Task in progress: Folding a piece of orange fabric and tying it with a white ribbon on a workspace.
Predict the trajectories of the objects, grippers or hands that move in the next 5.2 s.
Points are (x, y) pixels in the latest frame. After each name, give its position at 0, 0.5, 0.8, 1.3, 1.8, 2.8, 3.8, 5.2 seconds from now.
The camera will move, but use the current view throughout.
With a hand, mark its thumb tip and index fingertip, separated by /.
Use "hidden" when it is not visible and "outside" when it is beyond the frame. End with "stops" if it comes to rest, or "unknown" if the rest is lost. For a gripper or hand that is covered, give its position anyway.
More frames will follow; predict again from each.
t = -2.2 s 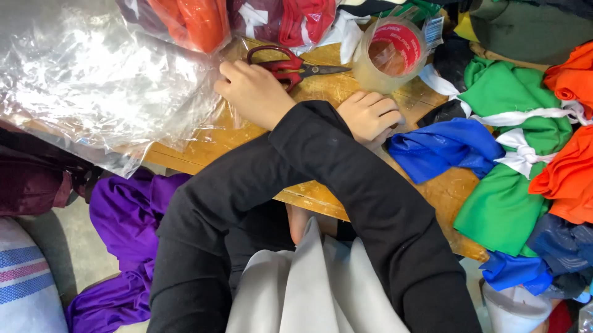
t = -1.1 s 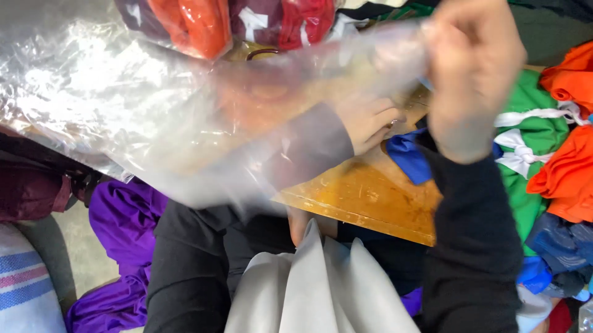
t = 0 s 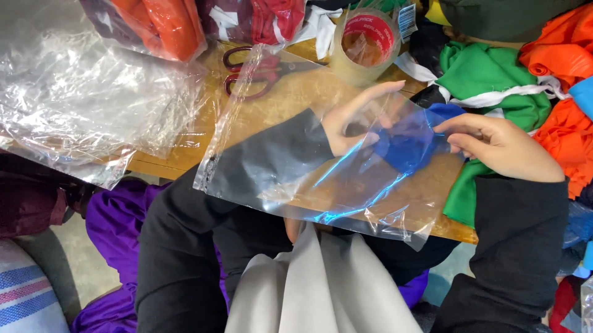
clear plastic bag: (324, 153) (326, 185) (320, 181) (326, 172) (327, 150) (323, 148) (331, 146) (319, 156)
royal blue fabric: (417, 137) (417, 137) (411, 137) (469, 111) (488, 109) stops
green fabric bundle with white tie: (486, 134) (486, 134) (486, 134) (486, 134) (486, 134) (486, 134) (486, 134) (487, 155)
left hand: (381, 133)/(395, 83) (382, 138)/(375, 133) (372, 140)/(364, 136) (367, 116)/(358, 116) (254, 27)/(274, 46) (339, 163)/(345, 114) (374, 175)/(396, 134) (371, 172)/(393, 134)
right hand: (450, 136)/(433, 131) (458, 107)/(442, 127) (401, 145)/(400, 122) (401, 130)/(408, 96) (399, 106)/(400, 109) (415, 186)/(410, 177) (442, 185)/(449, 185) (476, 118)/(524, 116)

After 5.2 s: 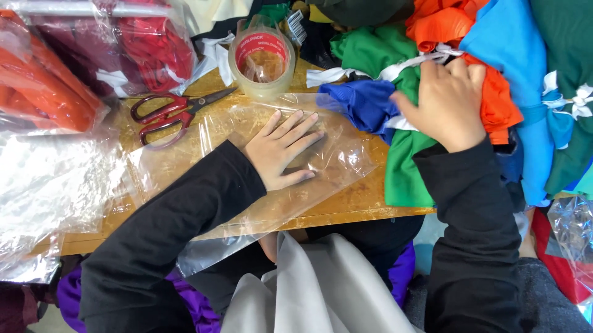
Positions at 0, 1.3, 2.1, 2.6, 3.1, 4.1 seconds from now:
green fabric bundle with white tie: (412, 125) (430, 102) (295, 133) (263, 124) (332, 137) (285, 181)
left hand: (313, 175)/(321, 133) (314, 175)/(322, 132) (307, 170)/(300, 131) (216, 120)/(219, 90) (238, 146)/(243, 166) (226, 90)/(241, 122)
right hand: (392, 94)/(431, 80) (476, 53)/(472, 15) (320, 188)/(332, 149) (339, 176)/(328, 120) (391, 112)/(367, 116) (341, 183)/(338, 148)

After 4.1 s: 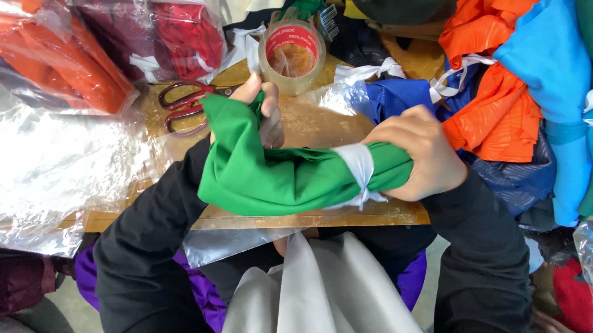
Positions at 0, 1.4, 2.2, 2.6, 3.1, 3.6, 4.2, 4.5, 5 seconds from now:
green fabric bundle with white tie: (310, 176) (359, 167) (358, 141) (388, 137) (434, 97) (420, 81) (430, 85) stops
light blue fabric bundle: (559, 102) (559, 102) (559, 102) (559, 102) (559, 102) (559, 102) (559, 102) (572, 106) (577, 101)
left hand: (257, 80)/(268, 113) (347, 156)/(354, 143) (322, 175)/(323, 111) (318, 196)/(331, 139) (310, 140)/(328, 111) (330, 166)/(341, 149) (326, 165)/(335, 141) stops
right hand: (363, 183)/(365, 147) (385, 194)/(387, 159) (383, 162)/(382, 139) (436, 146)/(431, 127) (467, 112)/(522, 78) (431, 121)/(455, 64) outside (493, 79)/(508, 49) (558, 71)/(532, 75)

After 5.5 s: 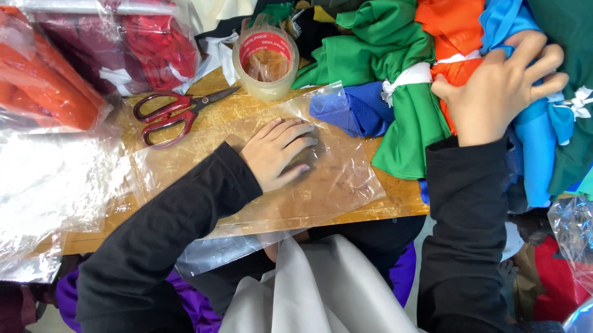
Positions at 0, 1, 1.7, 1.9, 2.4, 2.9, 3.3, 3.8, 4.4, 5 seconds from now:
orange fabric: (456, 65) (347, 139) (297, 174) (290, 171) (283, 176) (278, 159) (275, 176) (268, 179) (270, 183) (276, 167)
white ribbon: (458, 58) (359, 166) (299, 174) (296, 170) (291, 161) (291, 174) (279, 186) (275, 189) (277, 188) (298, 214)
roll of clear tape: (266, 61) (266, 61) (266, 61) (266, 61) (266, 61) (266, 61) (266, 61) (262, 67) (141, 119) (84, 165)
light blue fabric bundle: (533, 102) (433, 79) stops
left hand: (305, 167)/(313, 143) (298, 154)/(280, 121) (285, 193)/(287, 120) (287, 181)/(278, 142) (278, 161)/(279, 157) (276, 183)/(280, 148) (272, 165)/(282, 145) (285, 161)/(289, 152) (299, 157)/(302, 144) (290, 155)/(289, 142)
right hand: (431, 80)/(488, 77) (380, 119)/(364, 140) (324, 175)/(298, 150) (317, 168)/(303, 148) (313, 204)/(311, 173) (316, 146)/(307, 148) (307, 123)/(307, 107) (266, 99)/(299, 25) (184, 160)/(154, 54) (123, 199)/(72, 119)

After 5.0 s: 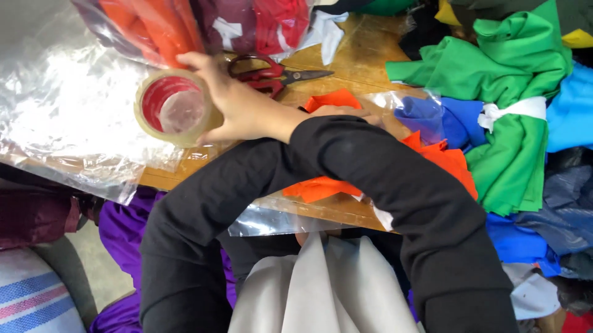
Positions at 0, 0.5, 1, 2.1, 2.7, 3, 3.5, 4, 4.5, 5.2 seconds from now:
orange fabric: (375, 162) (371, 165) (373, 162) (354, 166) (371, 154) (366, 152) (362, 151) (364, 144) (364, 144) (395, 137)
white ribbon: (382, 216) (374, 180) (384, 175) (371, 163) (383, 148) (378, 146) (374, 150) (386, 128) (421, 152) (364, 83)
left hand: (363, 151)/(364, 137) (359, 155)/(376, 143) (363, 154)/(385, 157) (355, 152)/(344, 145) (381, 140)/(366, 128) (377, 147)/(372, 140) (368, 147)/(362, 136) (333, 101)/(339, 78) (296, 49)/(293, 32) (393, 183)/(368, 107)
right hand: (197, 148)/(180, 60) (391, 141)/(391, 141) (401, 157)/(400, 156) (376, 151)/(377, 147) (380, 156)/(387, 159) (378, 156)/(381, 148) (370, 158)/(375, 156) (410, 167)/(417, 142) (479, 104)/(474, 111) (486, 88)/(483, 78)

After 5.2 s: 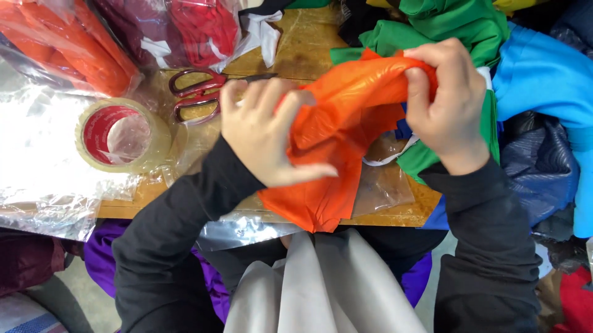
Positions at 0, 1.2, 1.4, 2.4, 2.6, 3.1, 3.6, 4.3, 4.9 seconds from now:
orange fabric: (334, 130) (355, 130) (352, 139) (353, 139) (352, 142) (347, 137) (349, 141) (365, 56) (345, 136)
left hand: (339, 175)/(304, 103) (293, 206)/(302, 180) (310, 142)/(293, 123) (313, 208)/(314, 214) (313, 230)/(321, 228) (287, 117)/(281, 111) (248, 186)/(257, 180) (218, 35)/outside (261, 155)/(259, 155)
right hand: (414, 65)/(412, 55) (448, 178)/(423, 135) (408, 128)/(407, 103) (391, 178)/(360, 137) (393, 192)/(376, 183) (433, 136)/(412, 116) (503, 186)/(436, 173) unknown

